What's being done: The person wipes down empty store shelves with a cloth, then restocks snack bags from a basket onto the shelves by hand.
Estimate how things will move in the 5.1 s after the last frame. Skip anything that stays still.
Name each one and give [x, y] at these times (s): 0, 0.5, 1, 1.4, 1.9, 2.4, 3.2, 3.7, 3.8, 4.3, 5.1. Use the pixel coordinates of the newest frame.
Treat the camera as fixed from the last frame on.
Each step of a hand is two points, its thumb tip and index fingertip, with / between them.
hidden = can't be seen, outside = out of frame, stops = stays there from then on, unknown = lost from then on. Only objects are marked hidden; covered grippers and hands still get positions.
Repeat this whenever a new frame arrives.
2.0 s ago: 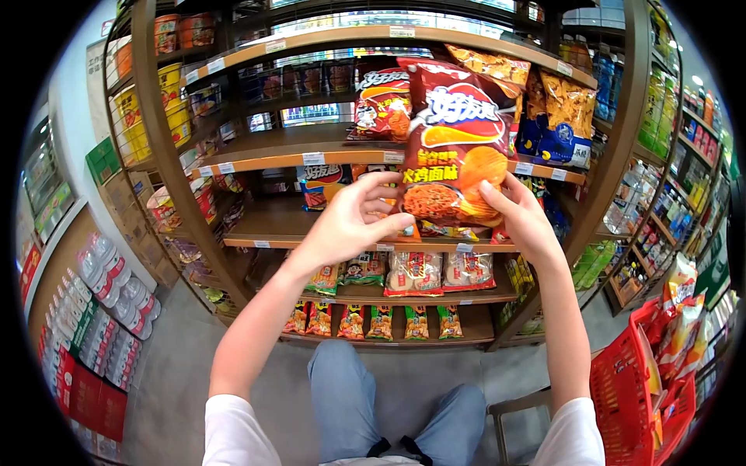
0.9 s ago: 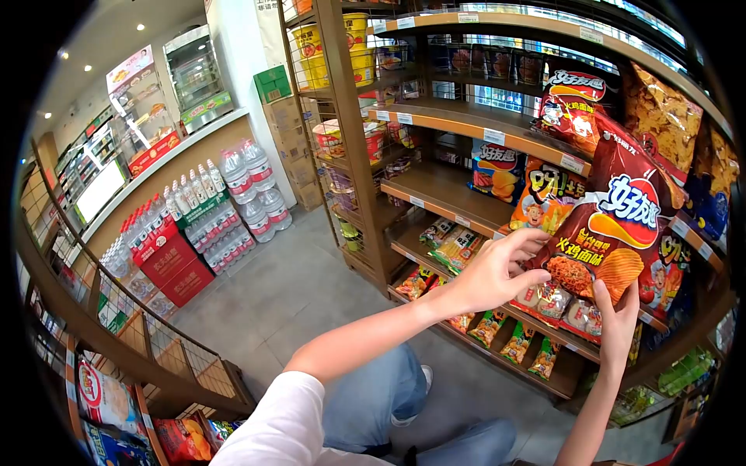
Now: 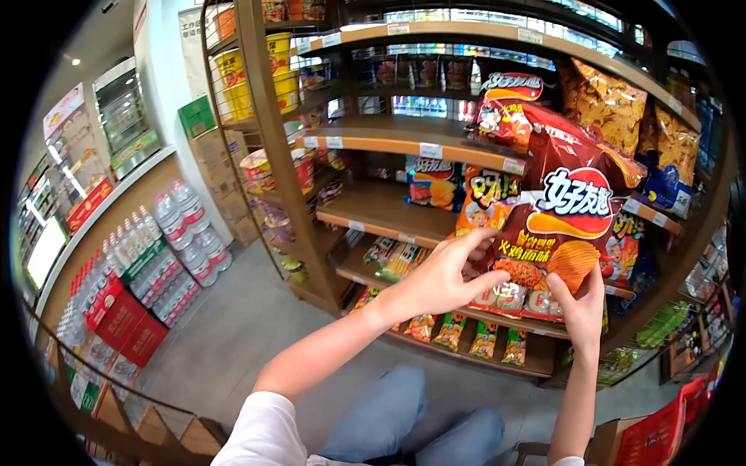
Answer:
dark red chip bag: [565, 204] [535, 166] [526, 155] [518, 151] [541, 149] [577, 154] [579, 156] [588, 150] [586, 150] [582, 93] [519, 100]
left hand: [505, 280]/[499, 236] [474, 233]/[468, 188] [459, 212]/[446, 171] [448, 215]/[436, 172] [480, 122]/[453, 99] [471, 139]/[471, 110] [507, 132]/[506, 120] [497, 117]/[492, 108] [496, 116]/[490, 104] [501, 122]/[485, 104] [497, 85]/[491, 89]
right hand: [551, 276]/[570, 247] [541, 240]/[560, 216] [551, 224]/[563, 208] [536, 217]/[553, 199] [537, 186]/[557, 172] [575, 194]/[587, 185] [584, 191]/[591, 187] [589, 186]/[598, 180] [587, 186]/[598, 177] [569, 134]/[593, 117] [520, 126]/[526, 119]

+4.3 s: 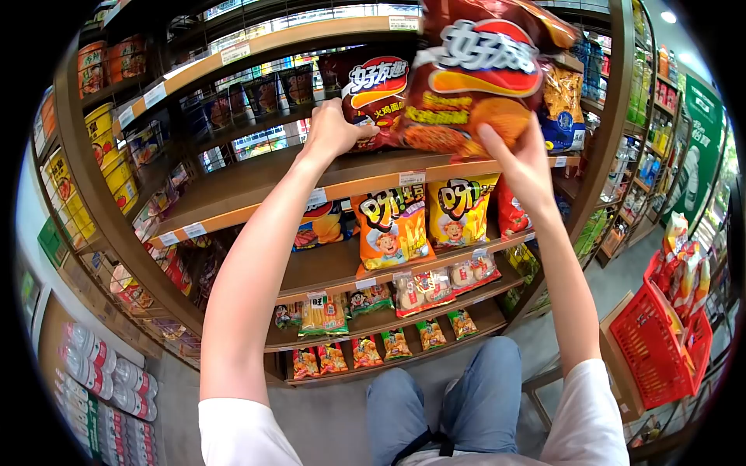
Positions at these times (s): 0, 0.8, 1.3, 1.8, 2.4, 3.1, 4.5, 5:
dark red chip bag: [478, 76] [393, 99] [392, 103] [391, 103] [398, 113] stops
left hand: [374, 130]/[348, 114] [373, 91]/[356, 96] [356, 94]/[354, 116] [345, 118]/[341, 114] [533, 191]/[531, 195] [652, 342]/[652, 341] unknown
right hand: [479, 128]/[495, 99] [404, 129]/[403, 118] [413, 128]/[421, 119] [427, 123]/[440, 113] [573, 191]/[577, 204] [707, 348]/[708, 346] unknown

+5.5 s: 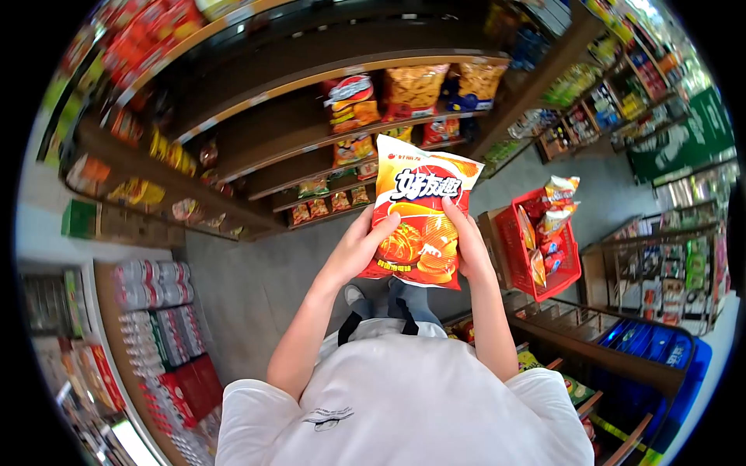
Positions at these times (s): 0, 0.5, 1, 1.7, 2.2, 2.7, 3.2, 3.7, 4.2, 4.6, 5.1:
orange and white chip bag: [420, 214] [339, 242] [323, 248] [285, 144] [291, 120] stops
left hand: [397, 212]/[398, 206] [311, 257]/[315, 234] [306, 271]/[299, 246] [266, 158]/[263, 148] [273, 134]/[273, 129] [279, 142]/[268, 128] [269, 151]/[258, 141] [327, 175]/[333, 176] [466, 232]/[465, 233] [526, 257]/[523, 258] [552, 229]/[545, 209]
right hand: [446, 199]/[430, 201] [364, 227]/[369, 226] [338, 262]/[343, 241] [310, 145]/[299, 123] [301, 119]/[307, 113] [301, 123]/[311, 112] [323, 135]/[333, 128] [401, 182]/[400, 180] [517, 238]/[511, 233] [560, 272]/[557, 268] [550, 268]/[549, 268]

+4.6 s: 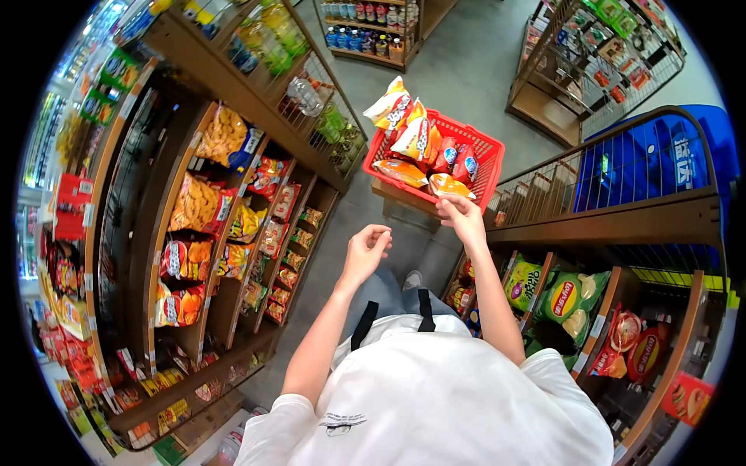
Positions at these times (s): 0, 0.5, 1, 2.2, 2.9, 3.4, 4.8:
orange and white chip bag: [417, 135] [417, 135] [423, 127] [382, 132] [242, 258] [184, 329] [190, 355]
left hand: [387, 233]/[390, 231] [409, 159]/[389, 147] [419, 139]/[406, 122] [374, 135]/[365, 128] [231, 283]/[234, 268] unknown
right hand: [444, 201]/[439, 198] [448, 190]/[452, 187] [453, 165]/[456, 163] [389, 123]/[390, 128] [237, 264]/[246, 254] [181, 339]/[185, 323] [194, 369]/[194, 351]

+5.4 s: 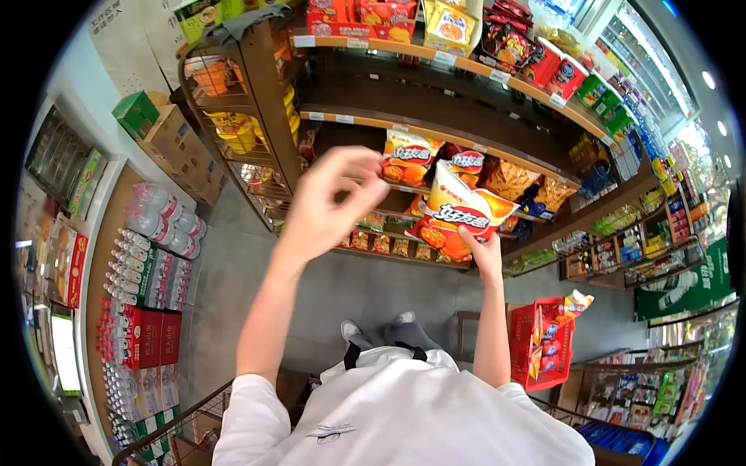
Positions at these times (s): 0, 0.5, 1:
orange and white chip bag: [462, 217] [459, 216] [433, 193]
left hand: [384, 192]/[377, 160] [401, 240]/[393, 229] [380, 199]/[376, 177]
right hand: [460, 229]/[464, 223] [459, 226]/[461, 223] [430, 207]/[434, 197]

